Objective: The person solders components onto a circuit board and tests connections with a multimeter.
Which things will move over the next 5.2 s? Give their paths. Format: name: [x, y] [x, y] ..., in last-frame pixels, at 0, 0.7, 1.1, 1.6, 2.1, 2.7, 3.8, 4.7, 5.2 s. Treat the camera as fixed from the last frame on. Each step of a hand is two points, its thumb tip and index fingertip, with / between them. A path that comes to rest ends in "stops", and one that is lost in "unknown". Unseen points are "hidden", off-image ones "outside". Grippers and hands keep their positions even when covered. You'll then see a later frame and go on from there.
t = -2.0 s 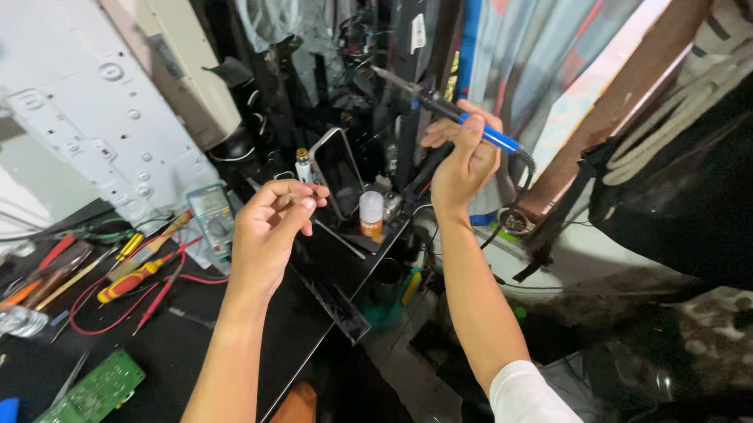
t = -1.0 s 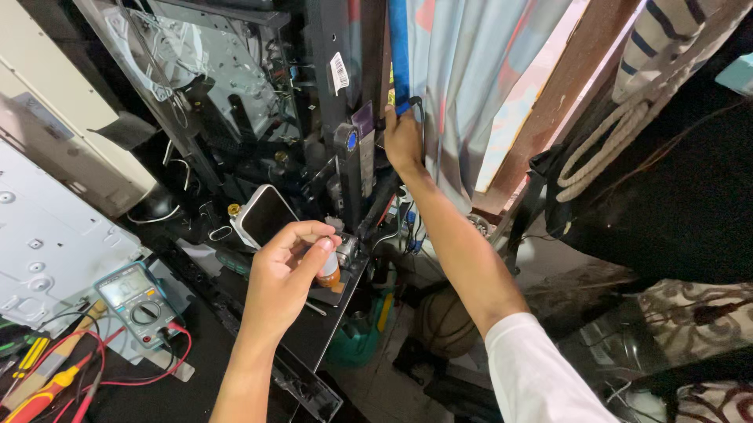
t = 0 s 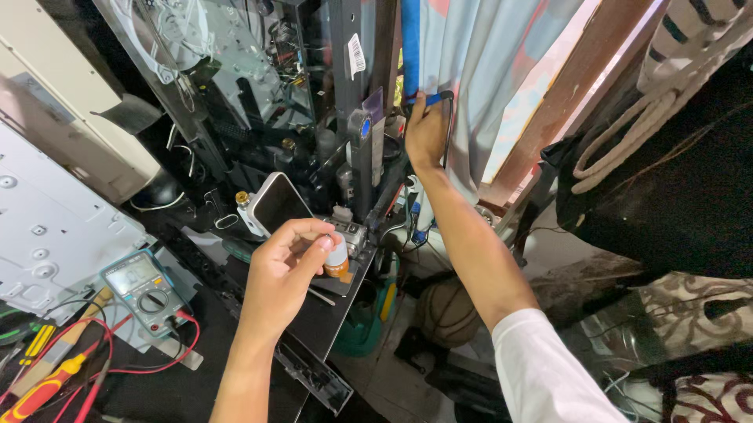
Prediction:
blue-handled soldering iron: [412, 103] [400, 123] hidden hidden hidden hidden hidden hidden hidden
small black IC chip: [333, 236] [327, 258] [253, 272] outside outside hidden outside outside outside
left hand: [325, 243]/[330, 230] [325, 266]/[326, 254] [249, 284]/[251, 262] outside outside unknown
right hand: [420, 92]/[423, 101] [392, 127]/[395, 133] [412, 114]/[401, 132] outside outside outside outside outside outside

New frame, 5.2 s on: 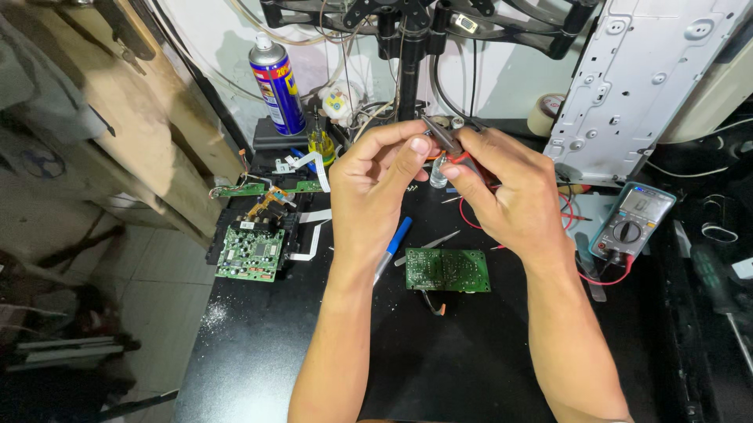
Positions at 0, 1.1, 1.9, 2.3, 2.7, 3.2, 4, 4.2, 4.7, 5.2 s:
small black IC chip: [426, 133] [431, 135] [445, 145] [454, 154] [453, 156] [451, 153] [443, 150] stops
red and black needle-nose pliers: [456, 152] [469, 157] [483, 158] [484, 165] [484, 168] [485, 166] [479, 163] [477, 163] stops
left hand: [421, 144]/[423, 130] [422, 142]/[434, 127] [433, 151]/[444, 137] [443, 160]/[456, 148] [443, 160]/[455, 151] [439, 157]/[449, 150] [434, 154]/[443, 139] [431, 150]/[442, 138] stops
right hand: [446, 170]/[459, 136] [441, 168]/[466, 139] [459, 153]/[476, 138] [461, 155]/[479, 143] [463, 153]/[480, 143] [464, 152]/[477, 141] [464, 152]/[475, 137] [457, 152]/[472, 139] [451, 153]/[468, 137] [451, 153]/[465, 140]

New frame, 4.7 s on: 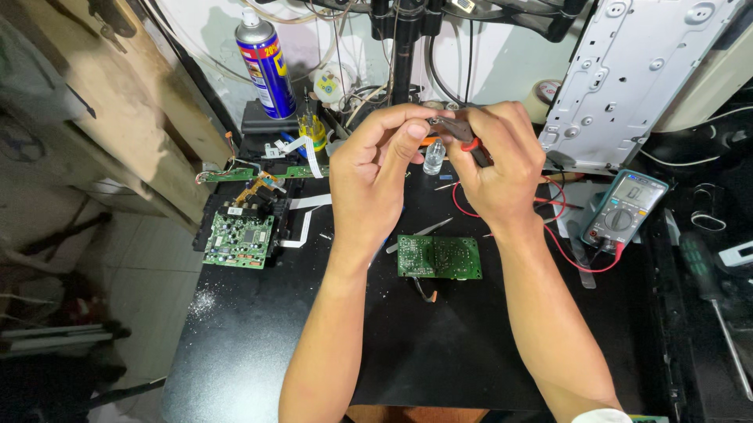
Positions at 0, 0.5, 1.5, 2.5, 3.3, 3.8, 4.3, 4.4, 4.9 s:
small black IC chip: [431, 121] [435, 124] [441, 127] [439, 123] [446, 128] stops
left hand: [421, 125]/[432, 112] [423, 127]/[434, 116] [431, 131]/[440, 118] [430, 128]/[437, 114] [433, 133]/[443, 120] [426, 129]/[438, 116] [428, 132]/[438, 117] [429, 131]/[439, 116] [435, 133]/[441, 123]

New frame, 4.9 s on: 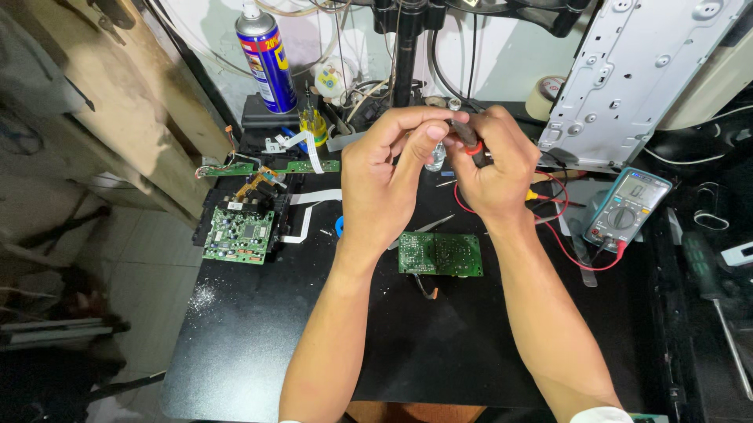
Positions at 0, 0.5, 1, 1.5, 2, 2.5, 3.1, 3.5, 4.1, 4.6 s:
small black IC chip: [449, 122] [457, 129] [456, 132] [455, 131] [456, 128] [469, 136] [468, 133] [466, 132] stops
left hand: [439, 129]/[446, 118] [446, 130]/[455, 117] [444, 133]/[454, 120] [445, 131]/[454, 118] [445, 128]/[454, 122] [457, 137]/[463, 128] [455, 135]/[465, 119] [453, 135]/[462, 119] [446, 131]/[456, 114] [450, 131]/[458, 113]

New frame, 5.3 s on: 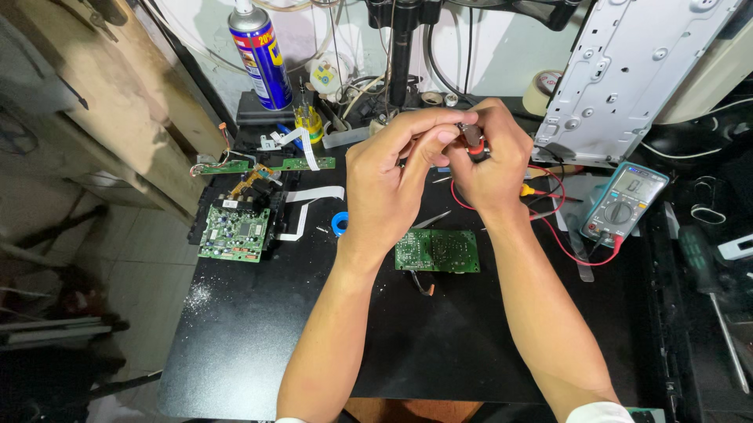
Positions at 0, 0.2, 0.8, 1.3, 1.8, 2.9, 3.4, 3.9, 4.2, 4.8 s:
small black IC chip: [460, 127] [462, 129] [462, 128] [456, 124] [448, 116] [452, 126] [449, 127] [437, 113] [447, 122] [424, 121]
red and black needle-nose pliers: [475, 147] [478, 149] [480, 148] [473, 145] [467, 142] [474, 142] [471, 144] [493, 122] [494, 126] [516, 106]
left hand: [449, 129]/[460, 112] [451, 131]/[465, 114] [451, 129]/[461, 114] [445, 125]/[452, 109] [436, 124]/[440, 104] [444, 130]/[452, 116] [444, 131]/[453, 120] [428, 120]/[436, 111] [437, 129]/[443, 121] [427, 128]/[416, 122]
right hand: [450, 128]/[467, 125] [452, 128]/[474, 133] [453, 125]/[474, 124] [455, 128]/[474, 133] [441, 130]/[458, 123] [444, 133]/[469, 117] [449, 133]/[474, 128] [459, 120]/[465, 109] [458, 125]/[461, 116] [516, 106]/[520, 104]

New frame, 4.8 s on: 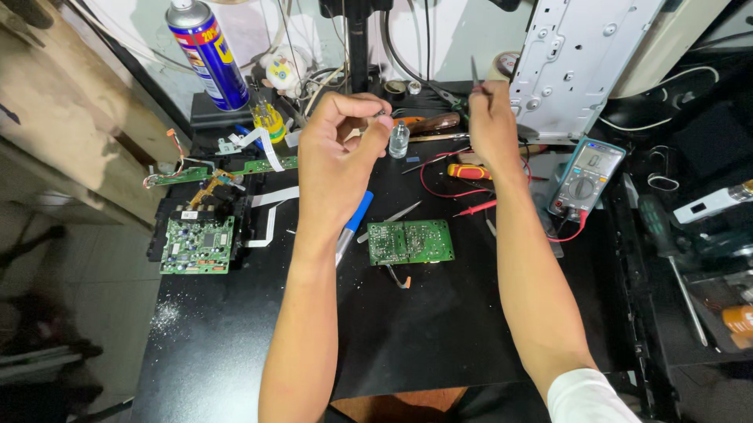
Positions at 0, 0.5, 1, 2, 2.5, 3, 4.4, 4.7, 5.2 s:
small black IC chip: [384, 113] [388, 119] [410, 128] [406, 193] [423, 181] [462, 160] [357, 129] [372, 125] [487, 93]
red and black needle-nose pliers: [479, 92] [419, 104] [425, 110] [442, 127] stops
green and tan power supply circuit board: [411, 242] [411, 242] [411, 242] [411, 242] [412, 248] [409, 211] [275, 92] [287, 93] [414, 190]
left hand: [387, 119]/[376, 114] [388, 121]/[393, 111] [399, 131]/[401, 120] [387, 208]/[383, 203] [416, 279]/[414, 227] [414, 236]/[392, 194] [200, 98]/[298, 60] [213, 95]/[312, 60] [421, 208]/[397, 184]
right hand: [479, 92]/[482, 89] [418, 115]/[414, 100] [425, 113]/[423, 93] [410, 199]/[410, 190] [430, 186]/[430, 180] [468, 165]/[470, 158] [367, 132]/[371, 118] [379, 128]/[381, 112] [501, 99]/[494, 87]

